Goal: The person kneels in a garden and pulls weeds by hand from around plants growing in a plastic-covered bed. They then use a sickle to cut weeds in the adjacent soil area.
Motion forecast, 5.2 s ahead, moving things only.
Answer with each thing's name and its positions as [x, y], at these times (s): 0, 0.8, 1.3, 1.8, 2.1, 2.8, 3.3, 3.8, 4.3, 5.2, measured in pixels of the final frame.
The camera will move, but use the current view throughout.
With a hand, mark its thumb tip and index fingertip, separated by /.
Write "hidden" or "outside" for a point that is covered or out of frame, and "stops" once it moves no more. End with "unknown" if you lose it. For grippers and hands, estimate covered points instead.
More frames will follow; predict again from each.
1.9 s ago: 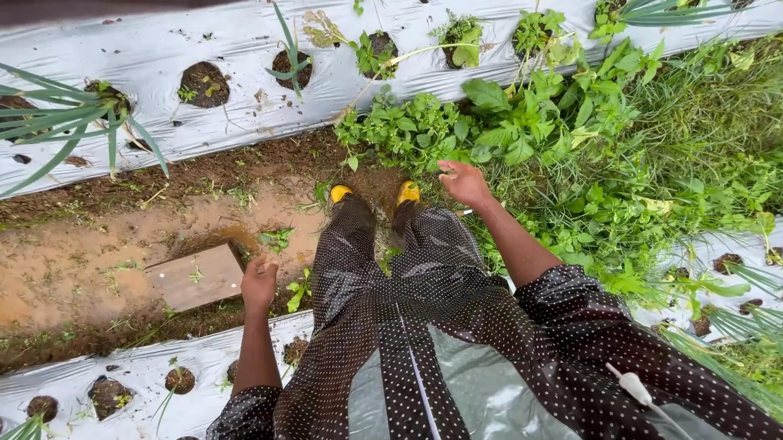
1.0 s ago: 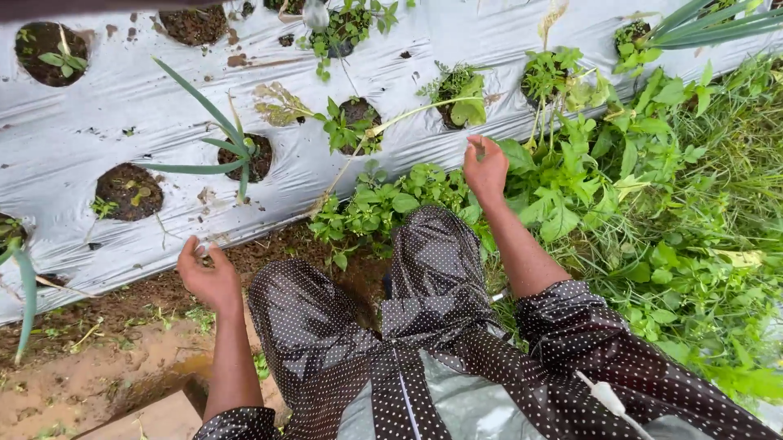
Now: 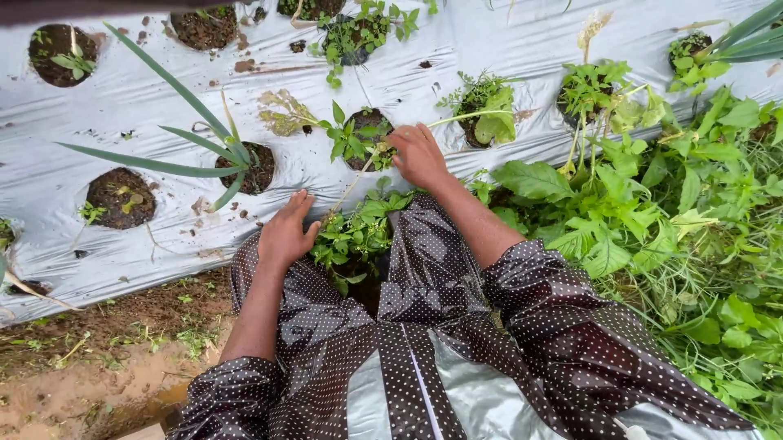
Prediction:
wilted long-stalked plant with green and yellow leaves: [391, 142] [390, 150] [388, 150] [397, 153] [382, 149] [380, 154] [380, 150] [379, 145] [408, 136] [608, 309]
right hand: [392, 158]/[386, 141] [387, 152]/[388, 150] [388, 151]/[389, 148] [398, 155]/[396, 153] [374, 164]/[373, 152] [371, 166]/[372, 161] [369, 154]/[374, 143] [373, 149]/[378, 150] [405, 144]/[399, 143] [633, 315]/[630, 334]

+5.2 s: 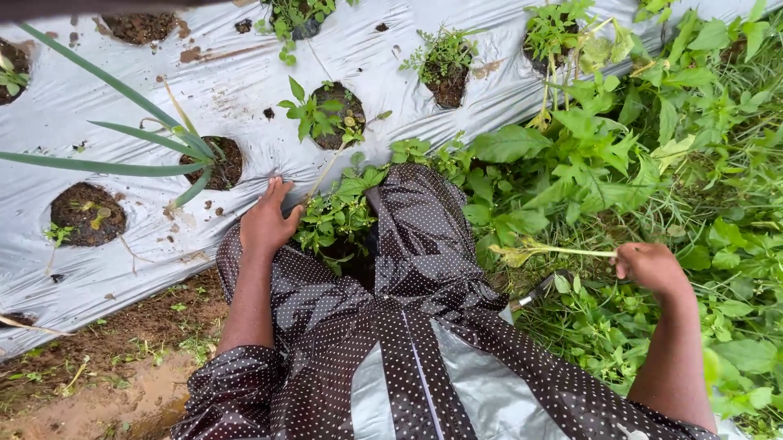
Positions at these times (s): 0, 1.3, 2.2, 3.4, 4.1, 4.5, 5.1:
wilted long-stalked plant with green and yellow leaves: [599, 253] [663, 268] stops
thin dry plant stem: [325, 169] [325, 168] [542, 261] hidden hidden hidden hidden
left hand: [303, 206]/[291, 180] [299, 209]/[287, 179] [290, 198]/[281, 176] [321, 150]/[256, 127] [329, 152]/[259, 123] stops
right hand: [622, 253]/[621, 272] [356, 152]/[354, 149] [581, 295]/[586, 292] [467, 54]/[467, 43] [462, 48]/[456, 29] [463, 38]/[464, 33] [479, 43]/[479, 43]

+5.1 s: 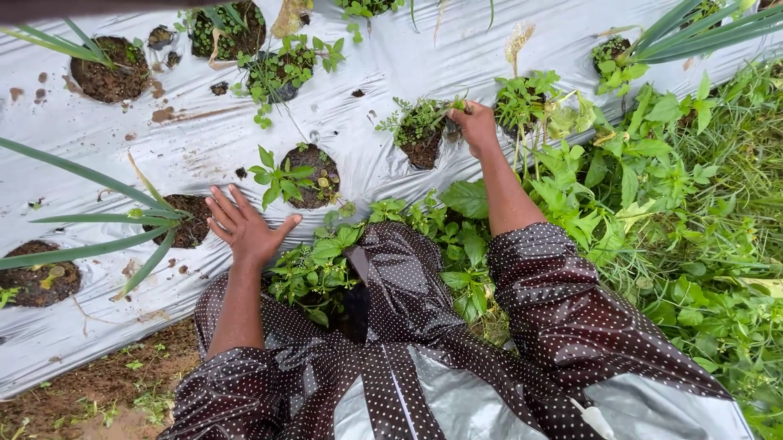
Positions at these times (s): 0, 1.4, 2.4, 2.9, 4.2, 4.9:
small grass tuft: [454, 106] [470, 145] hidden hidden hidden hidden
feathery-leaved weed: [415, 121] [415, 121] [406, 115] [406, 119] [438, 179] [512, 316]
right hand: [449, 112]/[450, 112] [479, 148]/[484, 160] [393, 139]/[410, 127] [404, 135]/[411, 132] [437, 191]/[437, 194] [518, 327]/[521, 320]

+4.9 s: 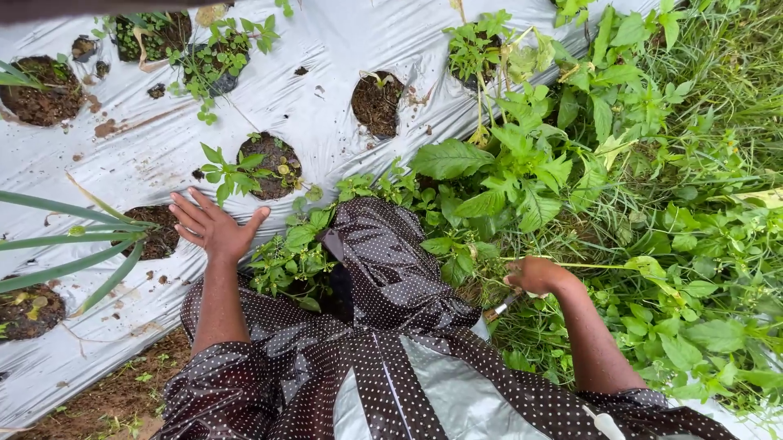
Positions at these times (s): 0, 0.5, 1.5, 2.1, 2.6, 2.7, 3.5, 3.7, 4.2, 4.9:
leafy green weed sprigs: [481, 35] [481, 35] [481, 35] [535, 23] [513, 33] [499, 31] [481, 40] [483, 32] [500, 19] [475, 36]
right hand: [505, 279]/[510, 272] [425, 170]/[427, 166] [493, 38]/[509, 19] [526, 20]/[541, 22] [504, 40]/[503, 39] [495, 35]/[496, 36] [488, 60]/[474, 43] [486, 49]/[476, 34] [487, 25]/[502, 26] [478, 54]/[466, 37]

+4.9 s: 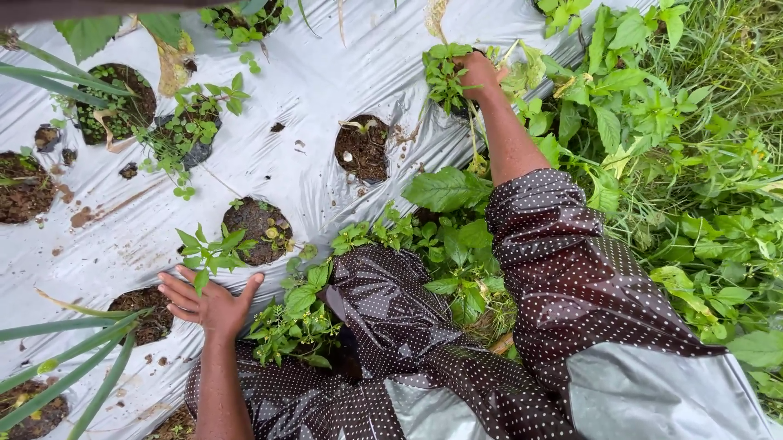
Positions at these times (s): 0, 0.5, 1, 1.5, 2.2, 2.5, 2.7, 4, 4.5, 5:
leafy green weed sprigs: [459, 57] [465, 51] [507, 39] [524, 123] hidden hidden hidden hidden hidden hidden
wilted plant with pale crumpled leaves: [524, 73] [524, 73] [524, 73] [524, 73] [524, 73] [519, 78] [518, 78] [518, 79] [525, 77] [550, 111]
right hand: [465, 78]/[449, 60] [469, 79]/[470, 78] [485, 44]/[488, 54] [520, 144]/[523, 148] [479, 99]/[475, 98] [472, 108]/[465, 99] [469, 103]/[465, 101] [466, 90]/[473, 103] [506, 95]/[525, 75] [495, 87]/[494, 86]

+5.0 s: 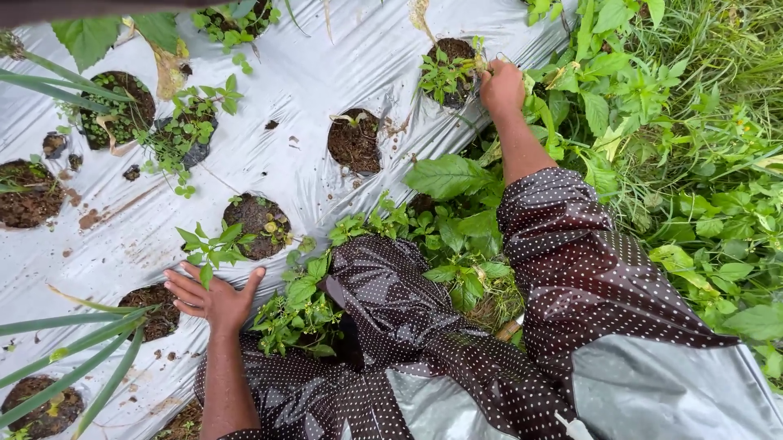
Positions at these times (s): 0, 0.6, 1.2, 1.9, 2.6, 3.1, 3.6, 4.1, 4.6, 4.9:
wilted plant with pale crumpled leaves: [529, 88] [551, 129] stops
long thin grass blade: hidden hidden [410, 69] [417, 66] [418, 72] [415, 76] [406, 75] [417, 135] [459, 120] [450, 134]
right hand: [483, 76]/[483, 75] [576, 108]/[605, 91] [402, 147]/[392, 144] [424, 89]/[431, 85] [422, 87]/[424, 85] [419, 90]/[415, 96] [411, 95]/[407, 101] [424, 149]/[428, 150] [487, 117]/[484, 112] [470, 131]/[471, 130]

